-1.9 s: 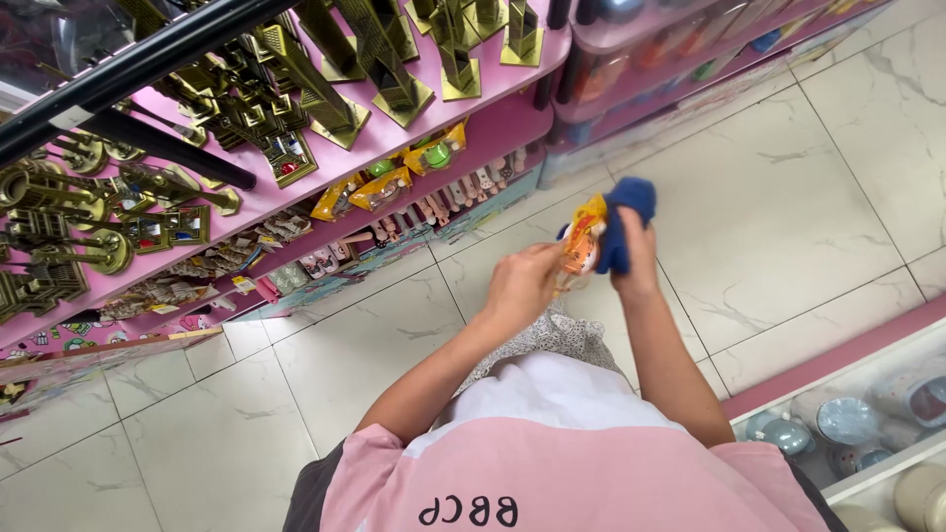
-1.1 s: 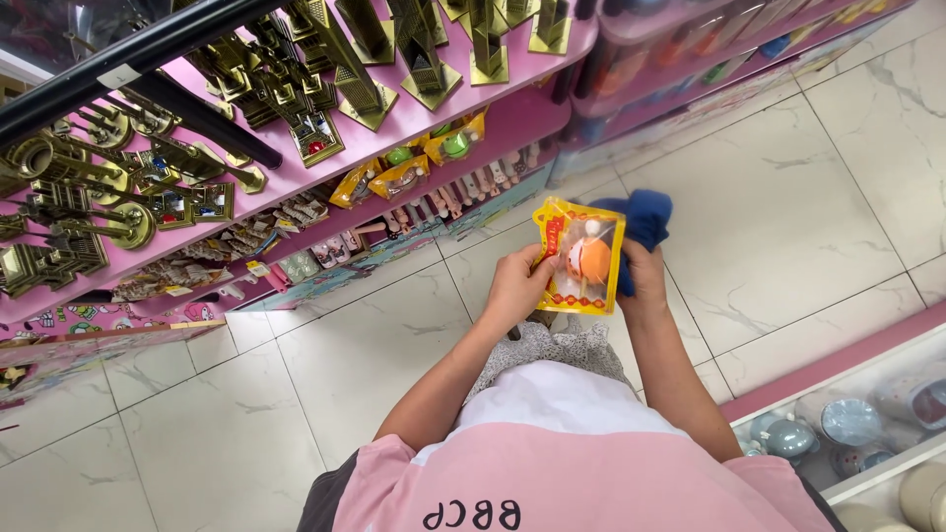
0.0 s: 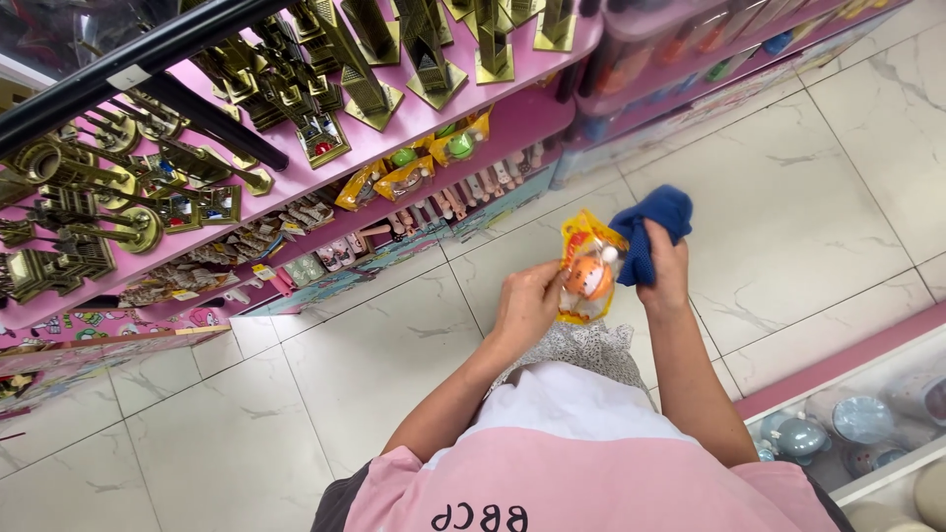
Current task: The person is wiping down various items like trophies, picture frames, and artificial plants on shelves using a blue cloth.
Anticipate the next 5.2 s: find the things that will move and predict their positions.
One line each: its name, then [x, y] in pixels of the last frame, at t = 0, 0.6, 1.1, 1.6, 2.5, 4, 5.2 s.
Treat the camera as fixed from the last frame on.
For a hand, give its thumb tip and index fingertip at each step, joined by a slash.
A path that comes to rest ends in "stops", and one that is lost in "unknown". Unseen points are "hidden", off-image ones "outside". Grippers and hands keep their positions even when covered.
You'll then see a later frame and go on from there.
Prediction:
blue cloth: [650, 229] [644, 222] [679, 206] [741, 203] [719, 182] [442, 365] [359, 501]
orange toy in yellow packet: [588, 269] [607, 192] [602, 163] [555, 102] hidden [502, 128] [502, 128]
left hand: [566, 276]/[564, 277] [599, 209]/[593, 201] [584, 172]/[581, 171] [539, 103]/[535, 100] [535, 117]/[530, 91] [443, 373]/[428, 391] [361, 527]/[359, 508]
right hand: [647, 220]/[646, 209] [623, 225]/[626, 213] [659, 219]/[676, 189] [722, 209]/[737, 195] [704, 190]/[713, 174] [467, 357]/[446, 346] [369, 481]/[340, 477]

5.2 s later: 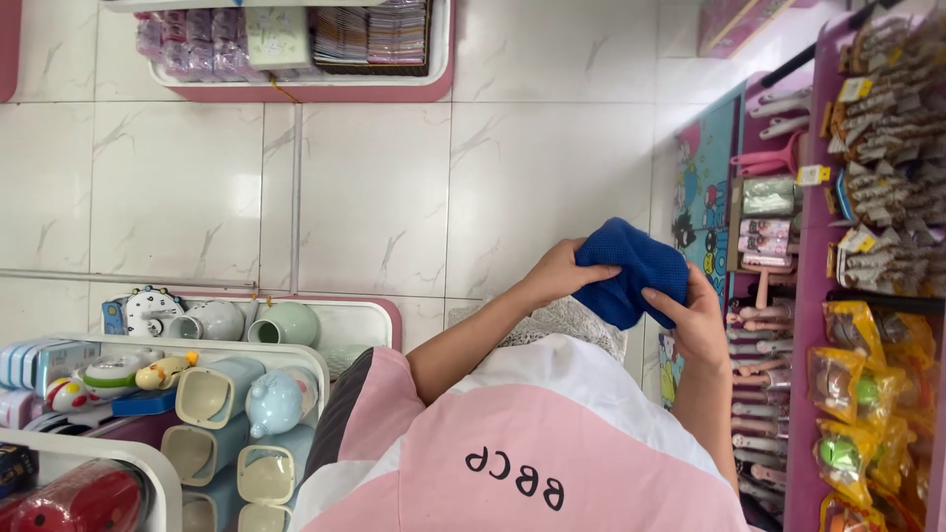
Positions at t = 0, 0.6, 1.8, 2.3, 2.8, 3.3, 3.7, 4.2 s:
blue cloth: [630, 270] [668, 209] [654, 66] outside outside outside outside outside
left hand: [617, 273]/[618, 262] [656, 207]/[647, 186] [586, 92]/[574, 94] outside outside outside outside outside
right hand: [646, 292]/[659, 259] [679, 229]/[680, 205] [673, 59]/[668, 49] outside outside outside outside outside

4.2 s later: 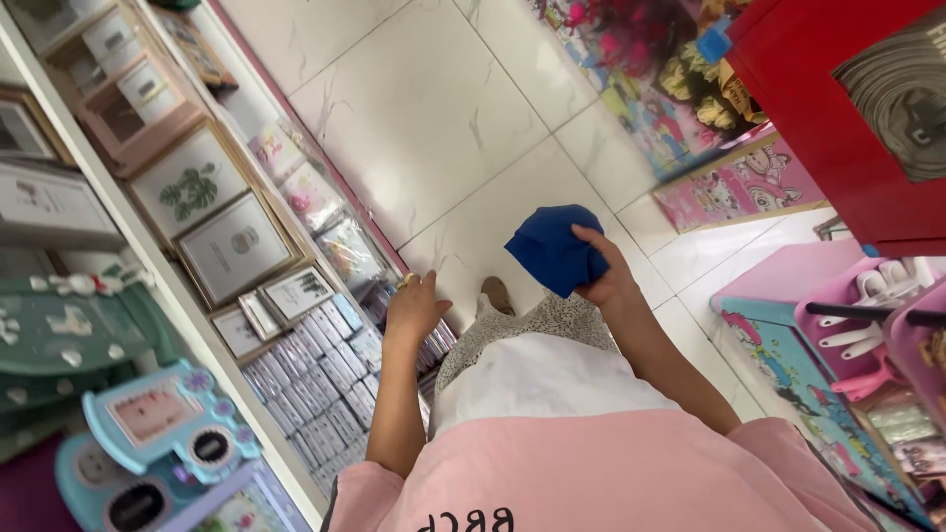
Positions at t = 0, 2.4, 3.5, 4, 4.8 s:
blue cloth: [556, 248] hidden outside outside outside

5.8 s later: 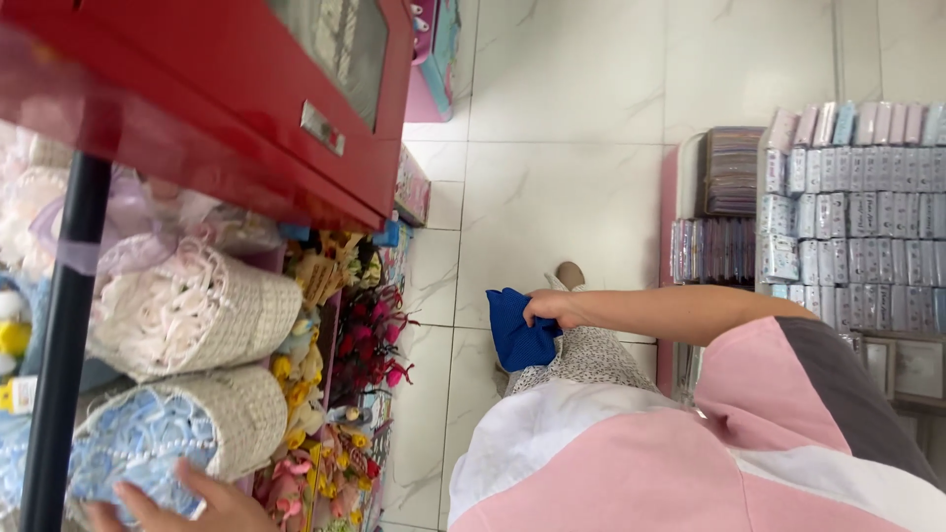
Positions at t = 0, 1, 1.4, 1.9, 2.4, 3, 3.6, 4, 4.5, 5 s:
blue cloth: [520, 330] [680, 225] [787, 271] [781, 448] outside outside outside outside outside outside
right hand: [529, 325]/[515, 317] [697, 233]/[677, 213] [788, 289]/[792, 261] [777, 459]/[780, 444] outside outside outside outside outside outside

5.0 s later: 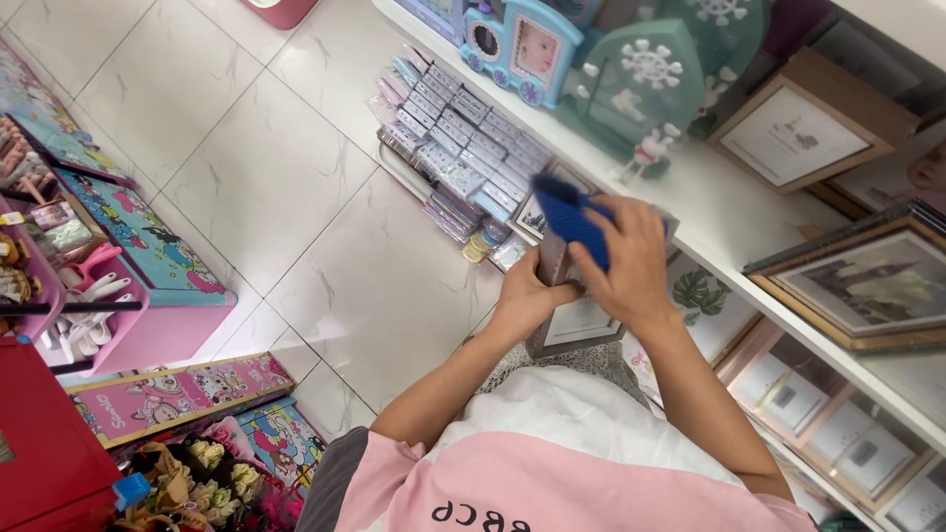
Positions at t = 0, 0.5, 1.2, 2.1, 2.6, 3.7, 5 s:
blue cloth: [573, 219] [611, 208] [669, 263] [616, 306] [712, 218] [689, 227] [701, 366]
gray picture frame with calendar print: [588, 288] [580, 279] [581, 251] [575, 201] [613, 253] [625, 262] [786, 196]
left hand: [579, 287]/[563, 257] [580, 286]/[566, 253] [554, 257]/[544, 223] [559, 243]/[534, 215] [578, 267]/[575, 242] [632, 261]/[618, 233] [745, 186]/[750, 149]
right hand: [571, 246]/[587, 211] [604, 235]/[621, 208] [664, 267]/[652, 256] [636, 296]/[620, 279] [771, 250]/[723, 215] [646, 271]/[673, 246] [714, 367]/[715, 352]

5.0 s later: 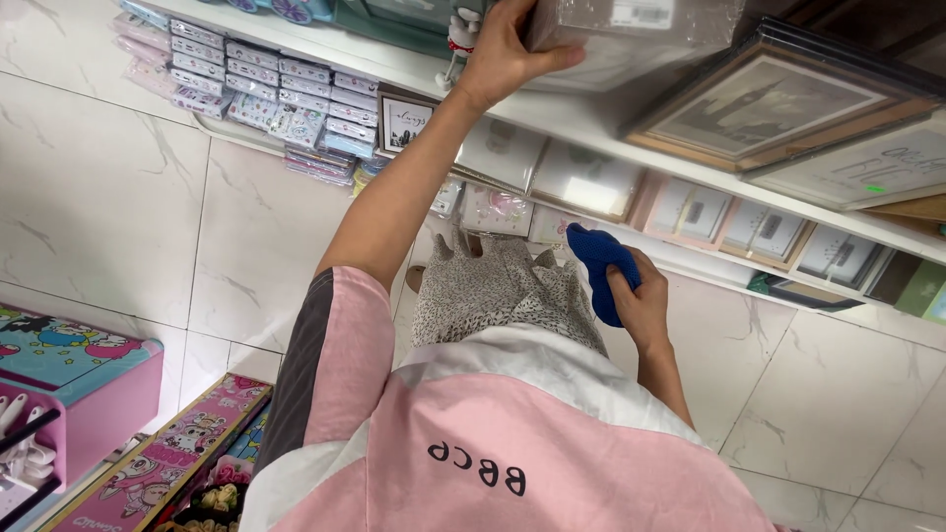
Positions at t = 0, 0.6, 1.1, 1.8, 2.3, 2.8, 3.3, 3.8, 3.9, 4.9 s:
blue cloth: [602, 269] [604, 269] [597, 265] [588, 282] [584, 346] [621, 413] [700, 429] [875, 425] [896, 421] [940, 327]
gray picture frame with calendar print: [633, 41] [625, 53] [610, 54] [594, 78] [594, 78] [594, 78] [594, 78] [594, 78] [594, 78] hidden
left hand: [581, 60]/[572, 4] [576, 63]/outside [567, 69]/outside [601, 159]/[577, 79] [546, 343]/[549, 330] [583, 426]/[583, 388] [696, 428]/[711, 406] outside outside [837, 406]/[821, 390]
right hand: [613, 267]/[611, 248] [614, 263]/[612, 249] [605, 259]/[603, 246] [595, 276]/[594, 263] [589, 343]/[585, 326] [625, 411]/[620, 395] [709, 426]/[701, 411] [893, 420]/[873, 405] [913, 419]/[893, 404] outside

